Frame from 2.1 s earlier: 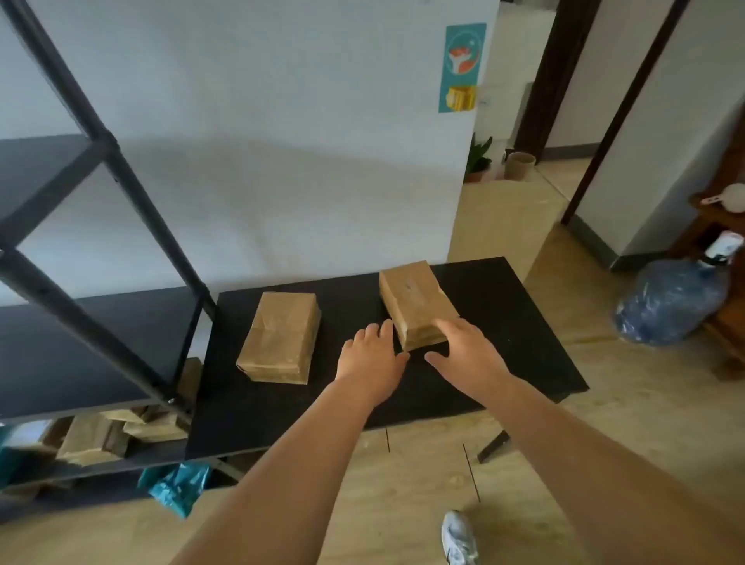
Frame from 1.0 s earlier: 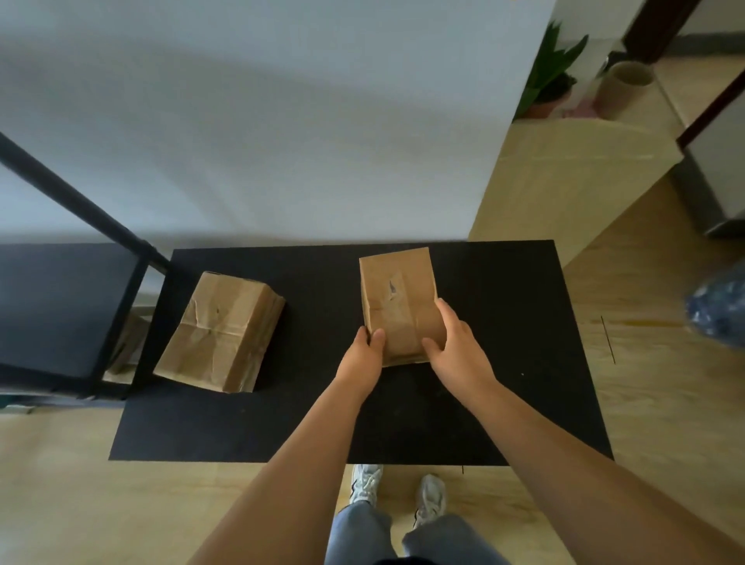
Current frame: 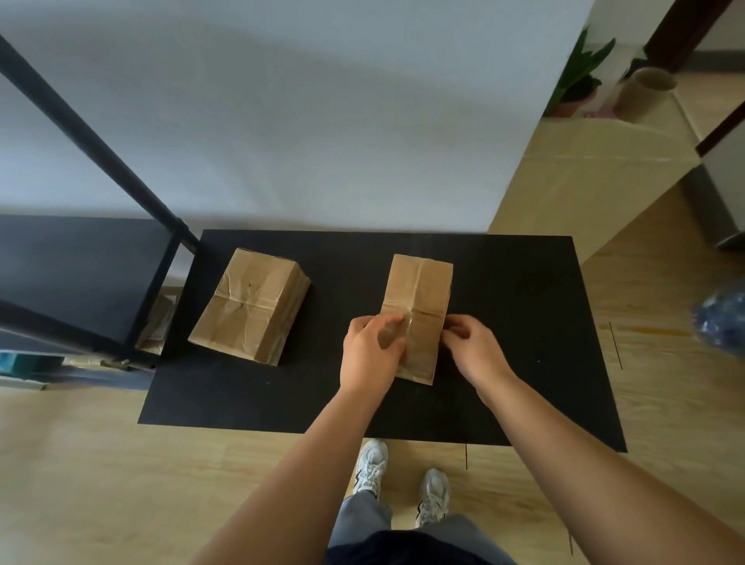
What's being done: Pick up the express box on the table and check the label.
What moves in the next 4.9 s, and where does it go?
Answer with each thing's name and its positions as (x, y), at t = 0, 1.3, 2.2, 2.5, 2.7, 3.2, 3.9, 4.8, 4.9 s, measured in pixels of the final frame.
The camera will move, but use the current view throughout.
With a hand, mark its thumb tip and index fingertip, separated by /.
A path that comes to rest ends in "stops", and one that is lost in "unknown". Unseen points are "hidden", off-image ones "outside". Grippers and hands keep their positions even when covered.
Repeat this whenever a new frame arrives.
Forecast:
brown cardboard box with label: (416, 317) (412, 316) (418, 277) (432, 219) (450, 194) (450, 166) (467, 167) (444, 238) (446, 241)
left hand: (399, 335)/(397, 309) (385, 333)/(365, 316) (396, 289)/(374, 279) (395, 244)/(372, 224) (392, 219)/(377, 200) (348, 147)/(355, 139) (359, 157)/(359, 135) (363, 206)/(367, 217) (370, 215)/(369, 217)
right hand: (442, 327)/(446, 313) (438, 340)/(451, 326) (436, 303)/(446, 304) (477, 236)/(473, 228) (504, 220)/(489, 197) (544, 217)/(519, 156) (566, 215)/(535, 135) (495, 242)/(493, 223) (500, 246)/(492, 225)

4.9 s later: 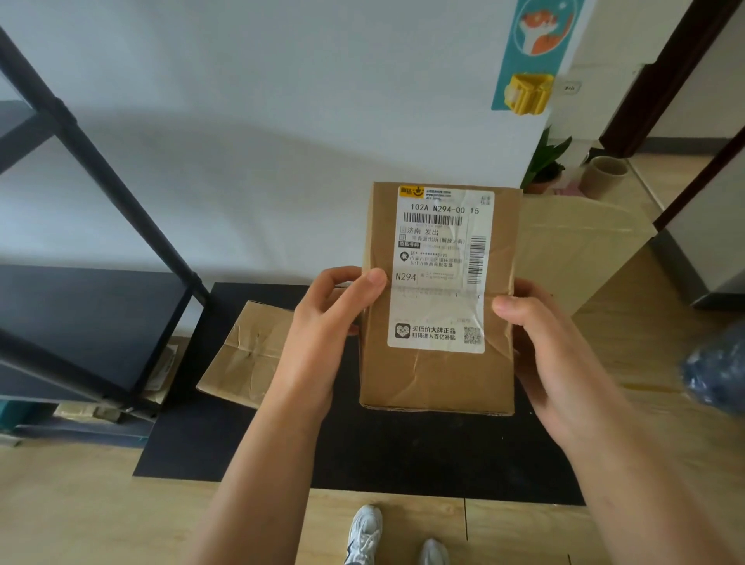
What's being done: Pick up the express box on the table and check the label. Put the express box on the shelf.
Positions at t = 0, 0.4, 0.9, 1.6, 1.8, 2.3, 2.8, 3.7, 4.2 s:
brown cardboard box with label: (440, 298) (455, 291) (464, 291) (453, 305) (412, 328) (230, 407) outside outside (19, 329)
left hand: (382, 277)/(377, 277) (397, 289)/(389, 263) (409, 293)/(396, 261) (438, 340)/(407, 297) (384, 365)/(360, 327) (85, 517)/(137, 463) outside outside outside
right hand: (484, 303)/(476, 285) (512, 313)/(494, 263) (531, 321)/(508, 265) (519, 315)/(493, 306) (492, 359)/(456, 328) (208, 470)/(249, 418) outside outside outside

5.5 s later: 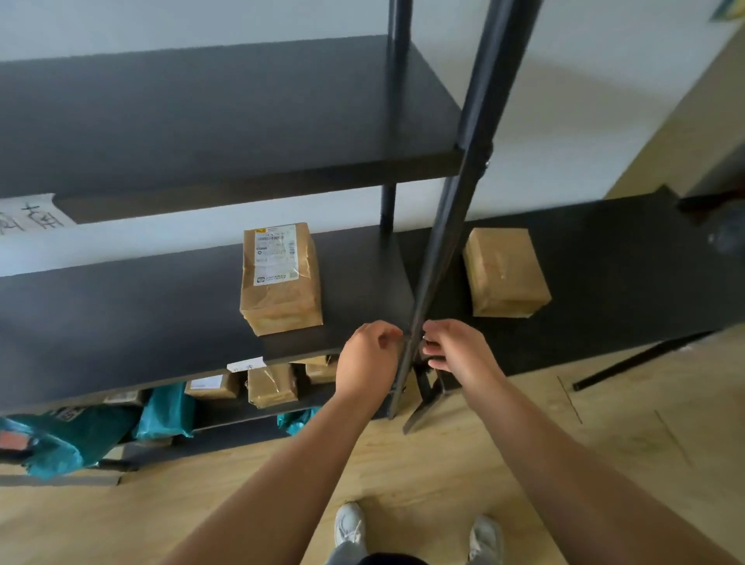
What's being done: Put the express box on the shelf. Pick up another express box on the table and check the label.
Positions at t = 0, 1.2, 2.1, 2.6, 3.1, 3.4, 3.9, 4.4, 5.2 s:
brown cardboard box with label: (506, 273) (506, 273) (535, 263) (556, 263) (555, 264) (554, 273) (557, 275) (562, 253) (664, 139)
left hand: (387, 335)/(400, 327) (472, 280)/(462, 276) (547, 265)/(507, 265) (540, 279)/(541, 278) (561, 265)/(516, 281) (548, 278)/(523, 280) (552, 271)/(525, 283) (570, 252)/(534, 259) (646, 152)/(596, 158)
right hand: (427, 328)/(422, 333) (550, 273)/(550, 267) (567, 267)/(554, 270) (586, 263)/(576, 253) (599, 268)/(589, 256) (591, 265)/(576, 273) (584, 272)/(574, 281) (590, 255)/(578, 260) outside/(705, 108)

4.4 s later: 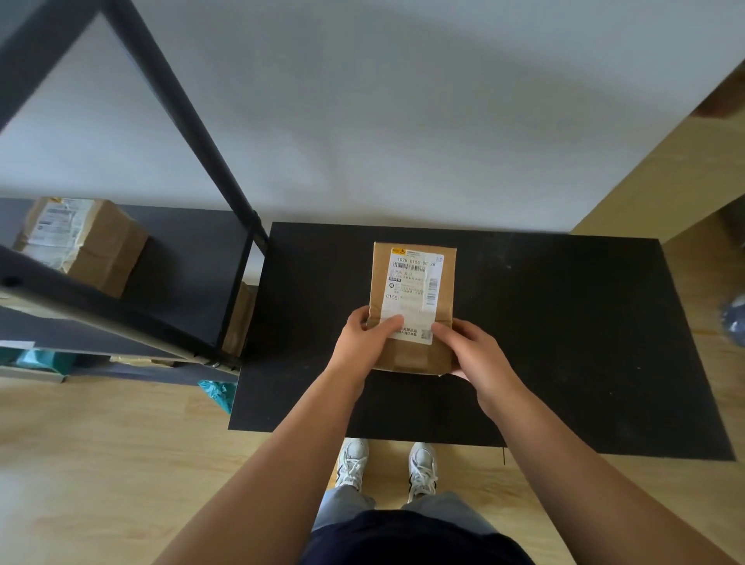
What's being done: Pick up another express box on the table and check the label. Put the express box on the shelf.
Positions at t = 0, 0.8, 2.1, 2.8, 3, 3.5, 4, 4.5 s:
brown cardboard box with label: (412, 308) (444, 207) (486, 184) (468, 204) (469, 202) (488, 216) (331, 296) outside
left hand: (400, 314)/(376, 305) (386, 230)/(378, 208) (397, 229)/(385, 158) (413, 199)/(395, 193) (413, 198)/(397, 193) (444, 218)/(401, 217) (291, 345)/(262, 295) outside
right hand: (431, 324)/(436, 320) (512, 233)/(518, 170) (567, 252)/(580, 147) (547, 238)/(533, 192) (550, 234)/(529, 193) (587, 243)/(543, 200) (415, 337)/(386, 268) outside

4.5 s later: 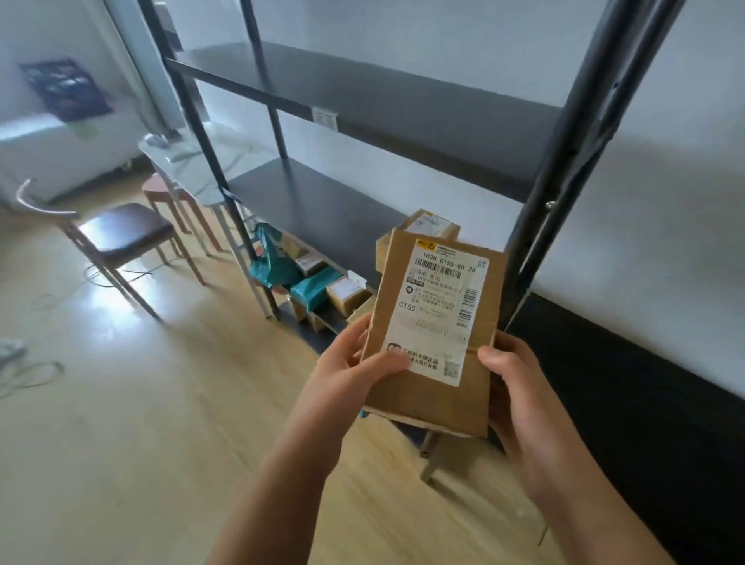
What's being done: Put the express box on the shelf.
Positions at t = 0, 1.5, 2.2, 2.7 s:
brown cardboard box with label: (434, 332) (318, 13) (360, 50) (353, 46)
left hand: (408, 358)/(399, 316) (293, 21)/(305, 24) (343, 13)/(363, 40) (333, 16)/(339, 25)
right hand: (478, 345)/(471, 332) outside/(352, 12) (379, 12)/(401, 38) (379, 10)/(407, 30)

